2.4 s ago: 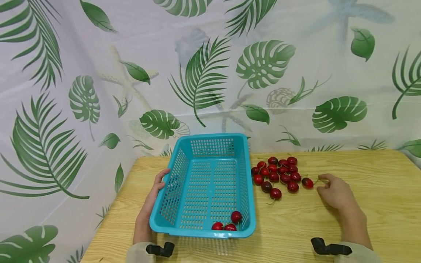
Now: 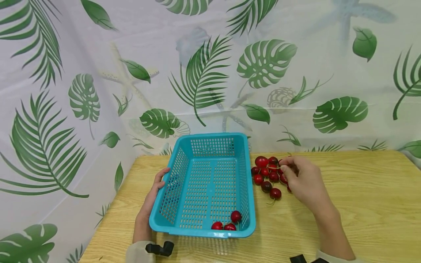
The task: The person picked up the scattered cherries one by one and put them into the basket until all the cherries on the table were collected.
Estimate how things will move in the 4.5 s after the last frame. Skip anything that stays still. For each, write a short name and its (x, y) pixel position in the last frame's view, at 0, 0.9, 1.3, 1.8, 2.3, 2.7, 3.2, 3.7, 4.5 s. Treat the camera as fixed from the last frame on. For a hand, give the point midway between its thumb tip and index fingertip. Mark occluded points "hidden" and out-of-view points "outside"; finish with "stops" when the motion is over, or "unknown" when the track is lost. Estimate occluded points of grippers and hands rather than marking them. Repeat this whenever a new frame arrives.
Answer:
red cherry: (261, 162) (218, 206) (224, 216) stops
right hand: (281, 164) (234, 191) (234, 197) (240, 202) (241, 201) (237, 197) (232, 190) (252, 172) (289, 172)

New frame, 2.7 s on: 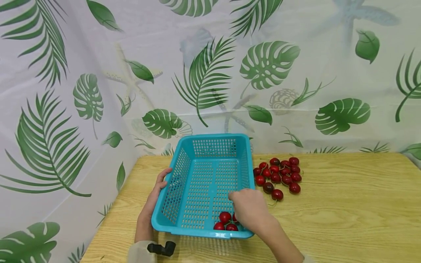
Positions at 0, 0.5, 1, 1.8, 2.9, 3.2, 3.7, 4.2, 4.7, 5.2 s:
right hand: (239, 198) (234, 190) (254, 172) (292, 174) (270, 201) (270, 203) (273, 205) (275, 204) (277, 200) (279, 188)

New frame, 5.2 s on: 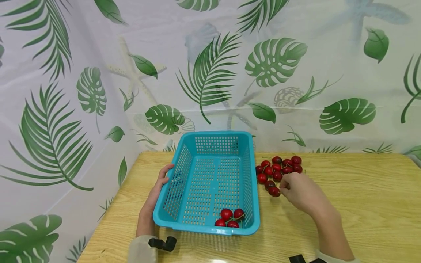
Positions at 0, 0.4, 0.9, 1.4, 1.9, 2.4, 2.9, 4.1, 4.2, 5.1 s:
red cherry: (274, 191) (268, 177) (235, 194) (222, 215) (217, 213) (216, 213) (216, 212) (208, 216) stops
right hand: (281, 187) (279, 177) (249, 185) (235, 204) (233, 209) (233, 208) (233, 208) (229, 201) (228, 199) (288, 166)

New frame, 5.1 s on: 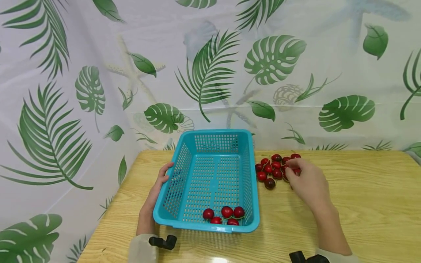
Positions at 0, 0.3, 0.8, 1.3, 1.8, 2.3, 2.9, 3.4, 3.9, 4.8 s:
red cherry: (296, 185) (296, 185) (296, 185) hidden hidden hidden hidden (287, 181) (276, 168) (248, 183)
right hand: (287, 164) (300, 166) (304, 173) (287, 173) (288, 176) (292, 182) (294, 182) (292, 175) (289, 164) (251, 174)

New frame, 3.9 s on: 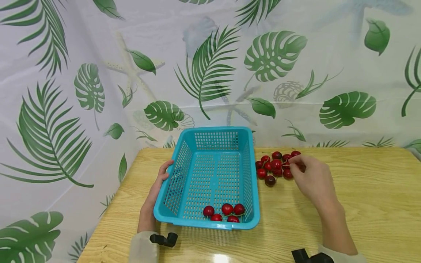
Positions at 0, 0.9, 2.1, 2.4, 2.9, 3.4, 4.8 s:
red cherry: (276, 166) (248, 180) (230, 195) (227, 196) (222, 198) (219, 201) (217, 208)
right hand: (290, 161) (251, 172) (232, 188) (229, 195) (234, 202) (236, 202) (268, 162)

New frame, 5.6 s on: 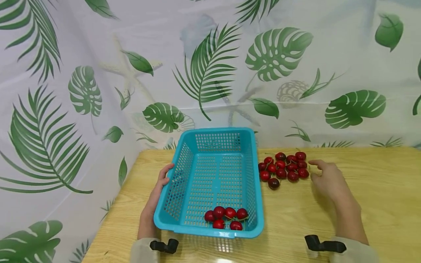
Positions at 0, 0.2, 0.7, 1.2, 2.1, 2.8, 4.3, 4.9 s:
red cherry: (291, 167) (291, 167) (291, 167) (293, 167) (276, 166) (219, 210) (206, 214) (206, 214)
right hand: (309, 165) (303, 166) (294, 171) (296, 169) (284, 160) (230, 198) (230, 209) (229, 205)

